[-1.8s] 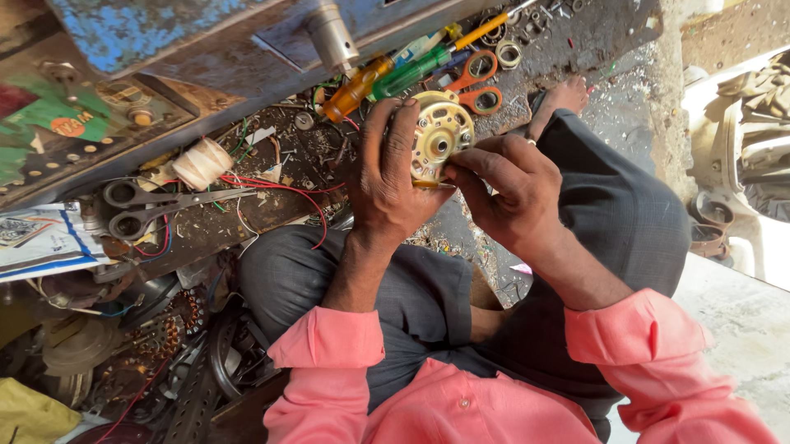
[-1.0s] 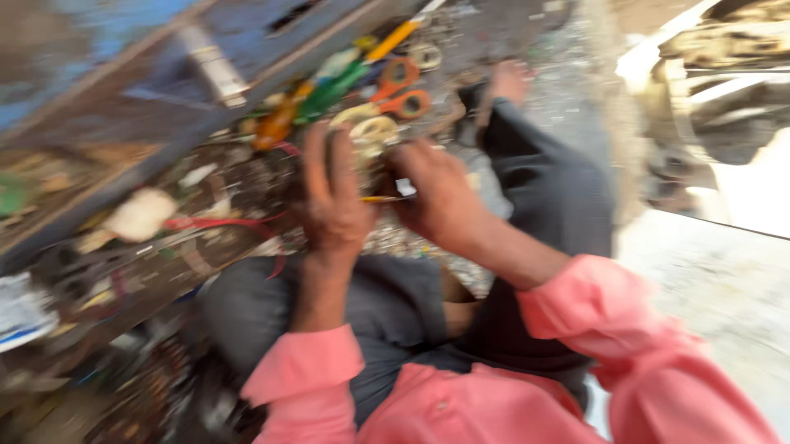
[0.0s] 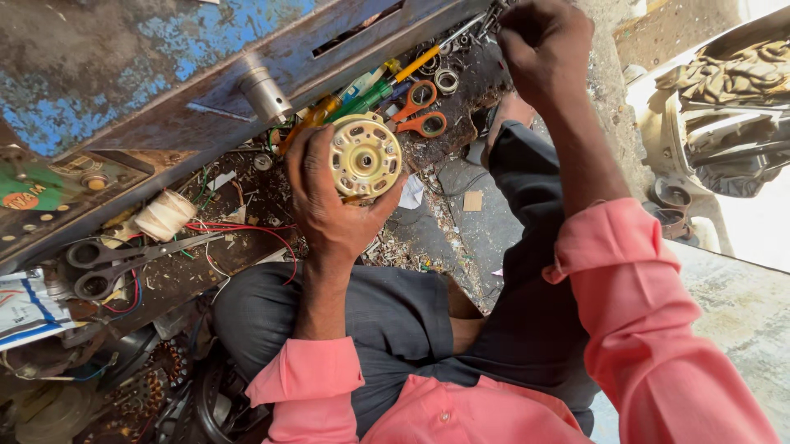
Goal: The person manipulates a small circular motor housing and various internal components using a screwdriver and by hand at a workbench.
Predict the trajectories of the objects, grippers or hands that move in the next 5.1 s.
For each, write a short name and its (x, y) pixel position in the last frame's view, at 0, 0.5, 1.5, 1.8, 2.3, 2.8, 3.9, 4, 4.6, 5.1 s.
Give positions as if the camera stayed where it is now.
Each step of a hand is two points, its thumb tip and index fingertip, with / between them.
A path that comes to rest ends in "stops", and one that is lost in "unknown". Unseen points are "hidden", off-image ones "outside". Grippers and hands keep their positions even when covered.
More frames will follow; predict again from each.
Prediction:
round brass motor housing: (364, 158) (366, 157) (402, 164) (398, 145) (390, 154) (392, 149) (392, 154) (392, 153) (403, 151) (402, 144)
small yellow screwdriver: (353, 200) (355, 199) (384, 202) (344, 201) (276, 200) (325, 210) (337, 196) (341, 192) (356, 191) (324, 200)
left hand: (401, 174)/(326, 126) (403, 176)/(330, 124) (437, 223)/(370, 131) (410, 185)/(396, 154) (331, 171)/(323, 159) (361, 170)/(347, 160) (368, 166)/(354, 158) (367, 165)/(354, 155) (370, 169)/(363, 155) (365, 173)/(358, 166)
right hand: (510, 33)/(506, 25) (472, 43)/(467, 27) (443, 172)/(430, 173) (427, 172)/(415, 168) (423, 177)/(414, 113) (415, 178)/(402, 132) (409, 186)/(408, 137) (410, 186)/(408, 136) (412, 194)/(402, 140) (424, 175)/(399, 136)

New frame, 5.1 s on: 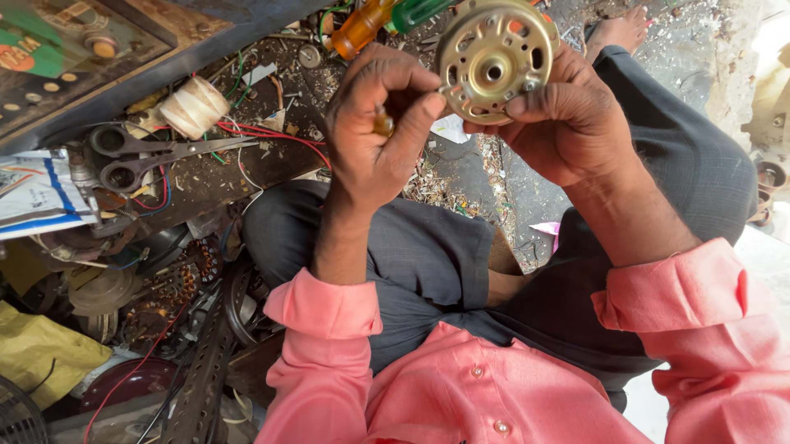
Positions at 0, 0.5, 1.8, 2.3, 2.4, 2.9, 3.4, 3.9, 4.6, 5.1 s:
round brass motor housing: (496, 62) (499, 60) (497, 65) (497, 65) (499, 64) (502, 61) (503, 62) (501, 64) (565, 31) (560, 31)
small yellow screwdriver: (383, 122) (424, 130) (429, 125) (399, 123) (404, 124) (404, 127) (406, 127) (409, 129) (467, 91) (465, 89)
left hand: (441, 94)/(433, 83) (455, 103)/(452, 86) (455, 95)/(462, 75) (462, 100)/(441, 38) (461, 97)/(441, 44) (455, 99)/(442, 48) (461, 104)/(439, 52) (459, 97)/(445, 55) (452, 118)/(452, 84) (452, 111)/(451, 79)
right hand: (516, 110)/(492, 50) (507, 111)/(497, 51) (501, 101)/(495, 47) (509, 100)/(494, 54) (509, 102)/(495, 52) (505, 103)/(496, 44) (508, 108)/(500, 41) (506, 108)/(496, 48) (526, 69)/outside (522, 74)/(563, 1)

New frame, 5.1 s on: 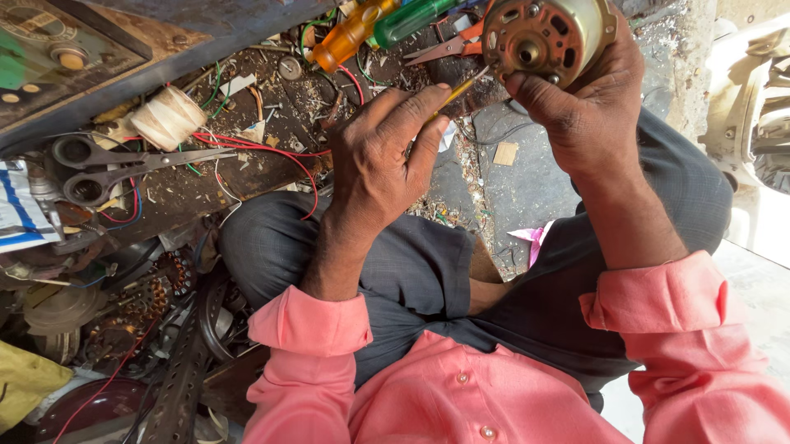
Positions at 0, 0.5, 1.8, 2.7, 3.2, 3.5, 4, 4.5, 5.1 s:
round brass motor housing: (546, 39) (548, 39) (543, 40) (541, 39) (549, 40) (539, 40) (537, 35) (507, 67) (481, 83)
small yellow screwdriver: (454, 95) (457, 94) (449, 113) (460, 105) (468, 90) (458, 102) (459, 97) (393, 97) (398, 104)
left hand: (441, 116)/(440, 85) (444, 117)/(443, 86) (457, 118)/(453, 93) (451, 112)/(460, 107) (454, 118)/(448, 91) (454, 117)/(446, 95) (437, 109)/(436, 94) (447, 123)/(413, 74) (447, 134)/(418, 67)
right hand: (509, 81)/(549, 11) (513, 82)/(552, 13) (514, 82)/(546, 35) (516, 84)/(542, 46) (521, 89)/(549, 38) (516, 85)/(540, 47) (511, 87)/(541, 36) (523, 107)/(493, 38) (549, 54)/(473, 53)

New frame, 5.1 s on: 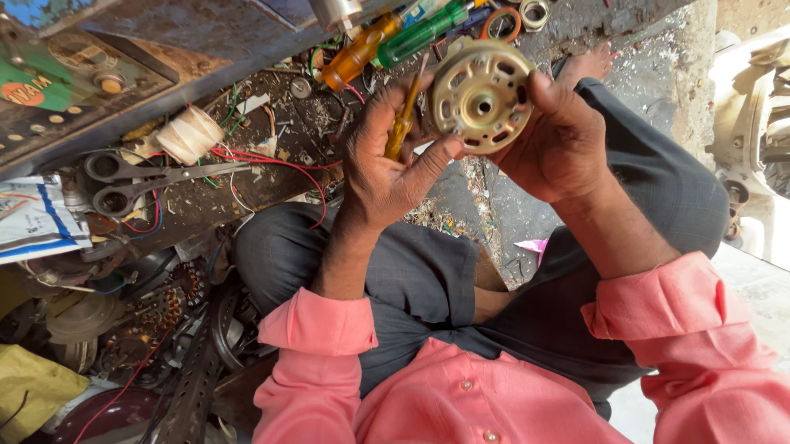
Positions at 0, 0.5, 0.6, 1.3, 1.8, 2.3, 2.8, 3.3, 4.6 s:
round brass motor housing: (481, 97) (484, 112) (484, 117) (497, 86) (497, 87) (498, 83) (498, 79) (496, 80) (496, 65)
small yellow screwdriver: (404, 117) (424, 117) (427, 120) (398, 110) (443, 99) (446, 100) (479, 114) (476, 117) (438, 136)
left hand: (449, 145)/(422, 83) (483, 179)/(435, 76) (487, 172)/(438, 77) (421, 109)/(414, 67) (441, 123)/(434, 92) (441, 124)/(435, 96) (463, 144)/(462, 112) (462, 146)/(461, 114) (453, 139)/(451, 125)
right hand: (544, 70)/(473, 70) (552, 70)/(480, 76) (543, 79)/(479, 83) (519, 105)/(511, 70) (497, 126)/(513, 99) (498, 128)/(512, 98) (500, 117)/(512, 85) (495, 121)/(508, 90) (493, 131)/(504, 84)

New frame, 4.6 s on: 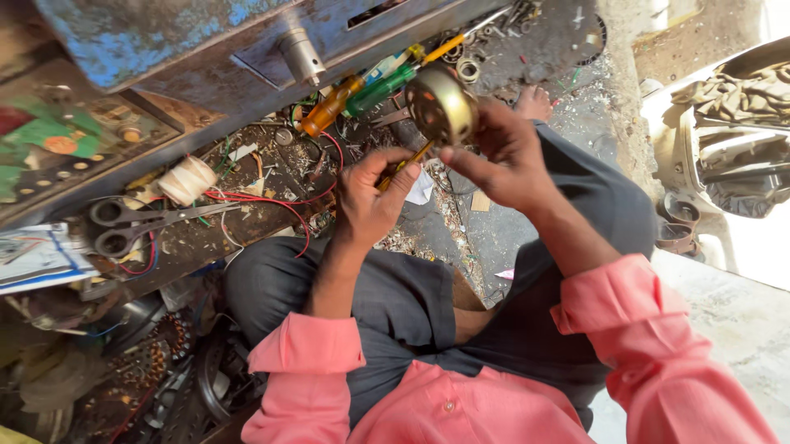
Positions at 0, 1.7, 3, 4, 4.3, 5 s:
round brass motor housing: (441, 107) (428, 257) (382, 210) (405, 218) (402, 205) (413, 230)
small yellow screwdriver: (405, 166) (366, 258) (354, 255) (368, 237) (361, 218) (375, 239)
left hand: (416, 167)/(414, 157) (390, 264)/(392, 247) (356, 231)/(359, 226) (387, 233)/(385, 230) (389, 225)/(384, 220) (394, 257)/(399, 239)
right hand: (446, 157)/(448, 121) (436, 274)/(436, 257) (520, 187)/(514, 169) outside (564, 49)/(564, 55) (454, 233)/(463, 225)

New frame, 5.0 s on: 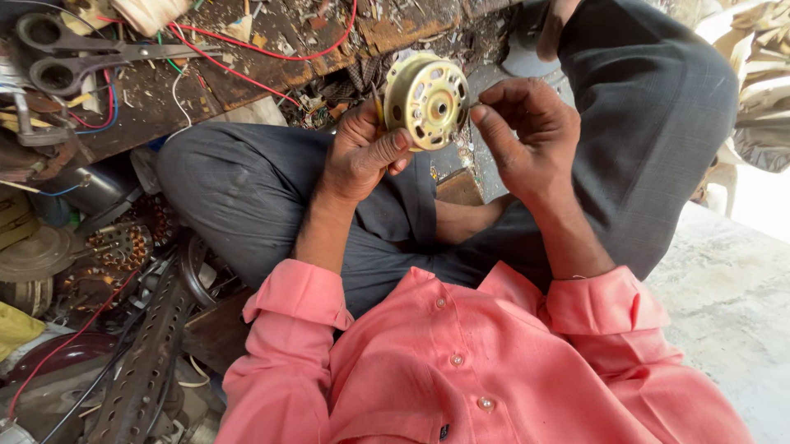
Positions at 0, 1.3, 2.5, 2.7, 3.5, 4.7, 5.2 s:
small yellow screwdriver: (379, 111) (391, 123) (398, 129) (393, 128) (397, 126) (400, 130) (404, 136)
left hand: (401, 134)/(408, 116) (416, 155)/(413, 143) (422, 161)/(421, 145) (420, 156)/(420, 137) (425, 154)/(421, 141) (428, 155)/(427, 143) (434, 159)/(432, 146)
right hand: (477, 109)/(489, 98) (460, 116)/(475, 105) (465, 102)/(477, 112) (467, 102)/(479, 109) (466, 107)/(476, 92) (463, 106)/(472, 96) (465, 102)/(474, 102)

